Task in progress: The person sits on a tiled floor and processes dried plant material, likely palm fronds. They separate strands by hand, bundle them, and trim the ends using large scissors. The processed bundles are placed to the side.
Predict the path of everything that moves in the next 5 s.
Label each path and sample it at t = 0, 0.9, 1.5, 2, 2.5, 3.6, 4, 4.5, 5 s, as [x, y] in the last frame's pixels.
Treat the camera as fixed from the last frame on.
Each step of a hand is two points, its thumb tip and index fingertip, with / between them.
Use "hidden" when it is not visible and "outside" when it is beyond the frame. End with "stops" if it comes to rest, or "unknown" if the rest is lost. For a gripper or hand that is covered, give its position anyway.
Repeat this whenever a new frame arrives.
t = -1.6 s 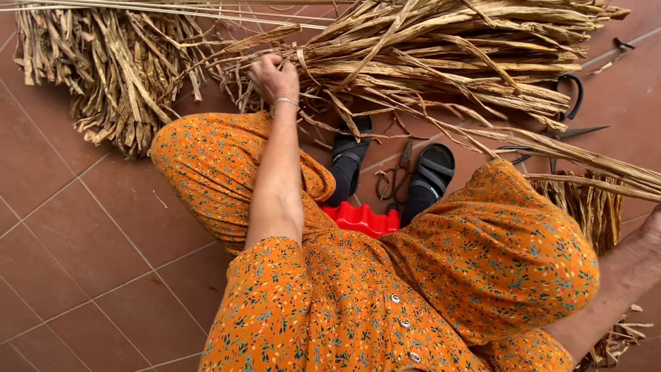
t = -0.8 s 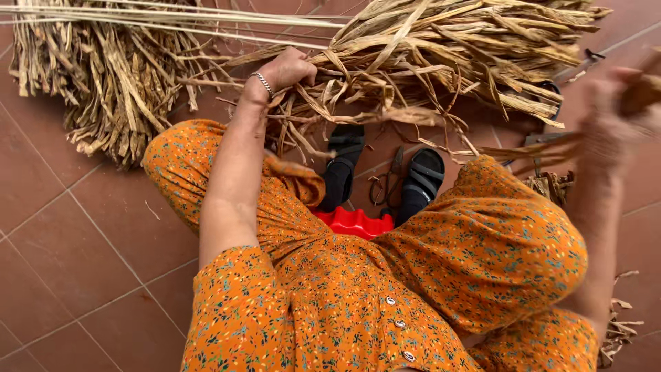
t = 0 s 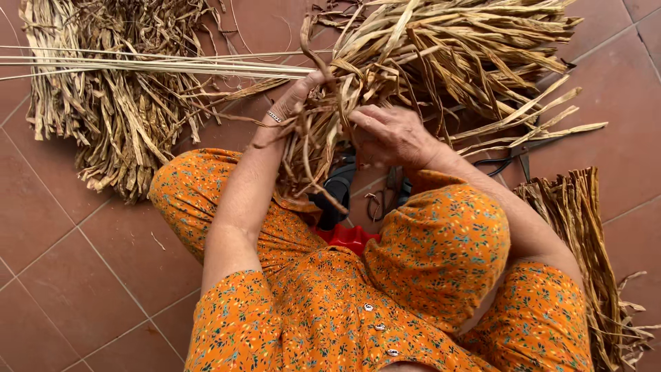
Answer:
large bundle of dried stalks: [418, 64] [422, 70] [425, 72] [425, 73] [421, 74] [426, 72] [424, 77] [426, 74] [417, 78]
left hand: [327, 82]/[336, 87] [327, 112]/[330, 104] [323, 105]/[325, 109] [326, 108]/[329, 113] [325, 109]/[326, 114] [321, 108]/[318, 110] [282, 51]/[277, 32] [373, 108]/[375, 108] [285, 42]/[282, 47]
right hand: [360, 135]/[352, 108] [383, 103]/[380, 86] [391, 106]/[394, 104] [380, 113]/[387, 102] [384, 142]/[397, 151] [467, 83]/[450, 82] [482, 62]/[445, 82] [463, 87]/[489, 45] [386, 125]/[378, 126]

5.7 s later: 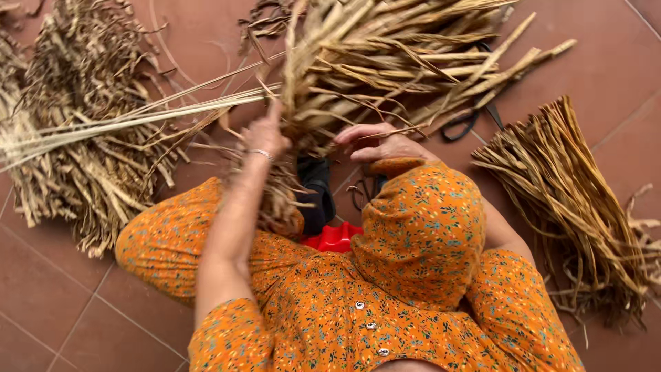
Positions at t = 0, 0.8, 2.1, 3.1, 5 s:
large bundle of dried stalks: [362, 62] [302, 38] stops
small bunch of dried stalks: hidden hidden [468, 47] [413, 72] [413, 89]
left hand: [286, 144]/[273, 96] [306, 108]/[313, 101] [423, 49]/[420, 54] [400, 58]/[403, 61] [425, 92]/[428, 100]
right hand: [355, 160]/[340, 144] [438, 103]/[446, 105] [454, 50]/[450, 46] [413, 72]/[412, 66] [431, 74]/[416, 54]

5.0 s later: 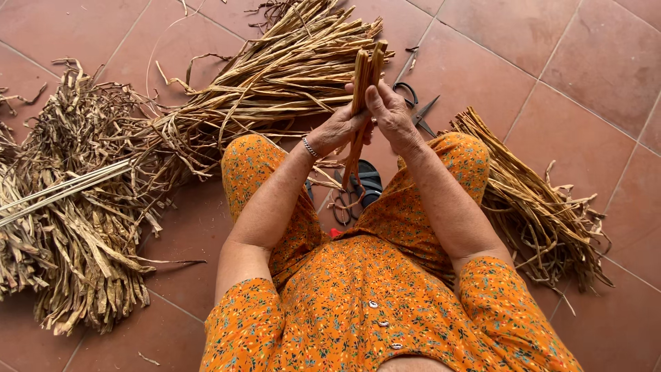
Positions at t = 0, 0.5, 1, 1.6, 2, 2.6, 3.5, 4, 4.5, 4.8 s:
small bunch of dried stalks: [362, 109] [422, 99] [442, 128] [473, 173] [474, 169] [463, 156] [425, 100] [437, 98] [465, 117] [475, 115]
left hand: [370, 112]/[375, 120] [347, 135]/[343, 130] [287, 194]/[299, 173] [328, 151]/[330, 146] [352, 148]/[351, 141] [275, 93]/[273, 87] [392, 112]/[402, 105] [385, 122]/[397, 128] [312, 131]/[316, 118] [336, 135]/[336, 125]

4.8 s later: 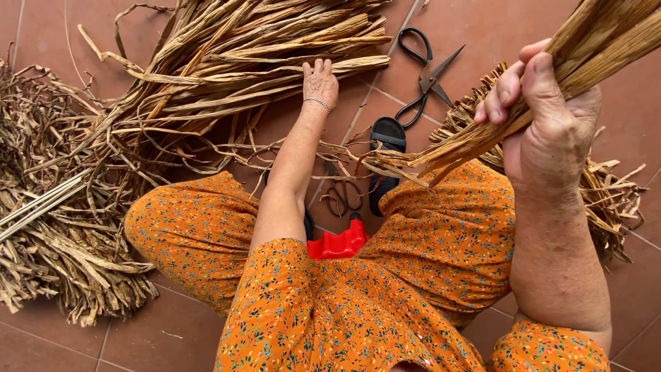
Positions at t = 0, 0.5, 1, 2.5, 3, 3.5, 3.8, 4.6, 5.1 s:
small bunch of dried stalks: [506, 124] [487, 88] [479, 78] hidden [447, 134] [357, 67] [350, 69] [286, 66] [289, 52]
left hand: [331, 90]/[331, 77] [384, 46]/[389, 34] [445, 107]/[455, 39] [354, 88]/[351, 87] outside/[448, 10] outside outside [318, 47]/[312, 45] [313, 67]/[313, 63]
right hand: [544, 64]/[524, 74] [504, 32]/[503, 13] [525, 29]/[516, 4] unknown

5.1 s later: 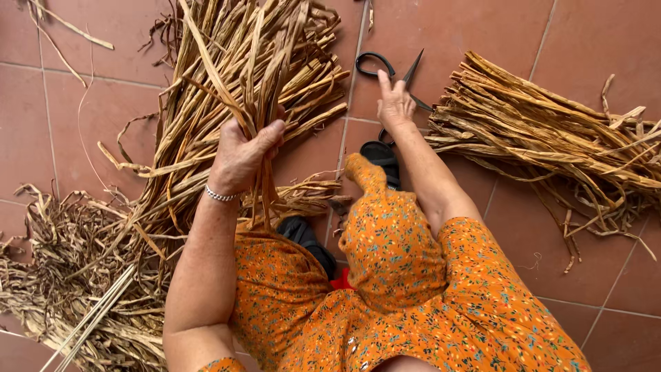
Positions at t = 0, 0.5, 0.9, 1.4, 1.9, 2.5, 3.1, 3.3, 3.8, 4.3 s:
small bunch of dried stalks: [256, 119] [252, 118] [247, 121] [252, 104] [279, 92] [289, 92] [282, 95] [280, 99] [274, 106] [253, 95]
large black-handled scissors: [397, 91] [398, 97] [399, 79] [402, 45] [378, 77] [395, 161] [391, 168] [389, 167] [384, 162] [396, 153]
left hand: [280, 125]/[282, 119] [273, 124]/[274, 118] [268, 124]/[269, 119] [270, 95]/[273, 96] [295, 80]/[298, 77] [315, 90]/[314, 82] [307, 99]/[305, 87] [304, 108]/[302, 95] [295, 112]/[302, 101] [259, 96]/[273, 93]
right hand: [377, 101]/[380, 65] [373, 109]/[383, 105] [393, 109]/[399, 112] [404, 75]/[404, 73] [396, 86]/[391, 73] [404, 145]/[392, 135] [397, 153]/[381, 157] [413, 145]/[369, 155] [414, 122]/[360, 149] [411, 136]/[367, 143]

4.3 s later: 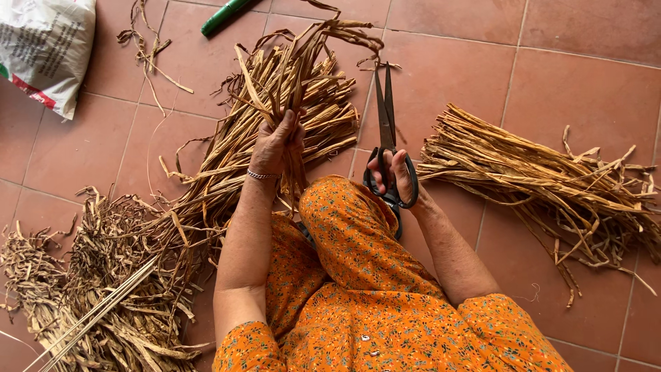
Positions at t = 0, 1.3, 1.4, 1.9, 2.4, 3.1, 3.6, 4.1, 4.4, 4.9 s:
small bunch of dried stalks: [286, 114] [293, 119] [297, 119] [304, 127] [323, 147] [328, 149] [317, 137] [324, 134] [324, 132] [297, 126]
large black-handled scissors: [387, 139] [419, 114] [423, 111] [423, 115] [430, 107] [445, 149] [439, 113] [370, 143] [377, 149] [413, 195]
left hand: [290, 114]/[300, 115] [306, 131]/[306, 122] [311, 134]/[311, 121] [318, 139]/[318, 123] [334, 155]/[336, 141] [324, 160]/[328, 145] [326, 150]/[324, 144] [344, 151]/[335, 137] [340, 148]/[338, 137] [307, 130]/[315, 139]
right hand: [405, 153]/[371, 168] [408, 143]/[438, 122] [409, 140]/[439, 120] [418, 135]/[427, 145] [441, 123]/[427, 122] [465, 162]/[435, 168] [433, 136]/[428, 144] [374, 173]/[396, 141] [376, 168]/[394, 160] [408, 203]/[426, 209]

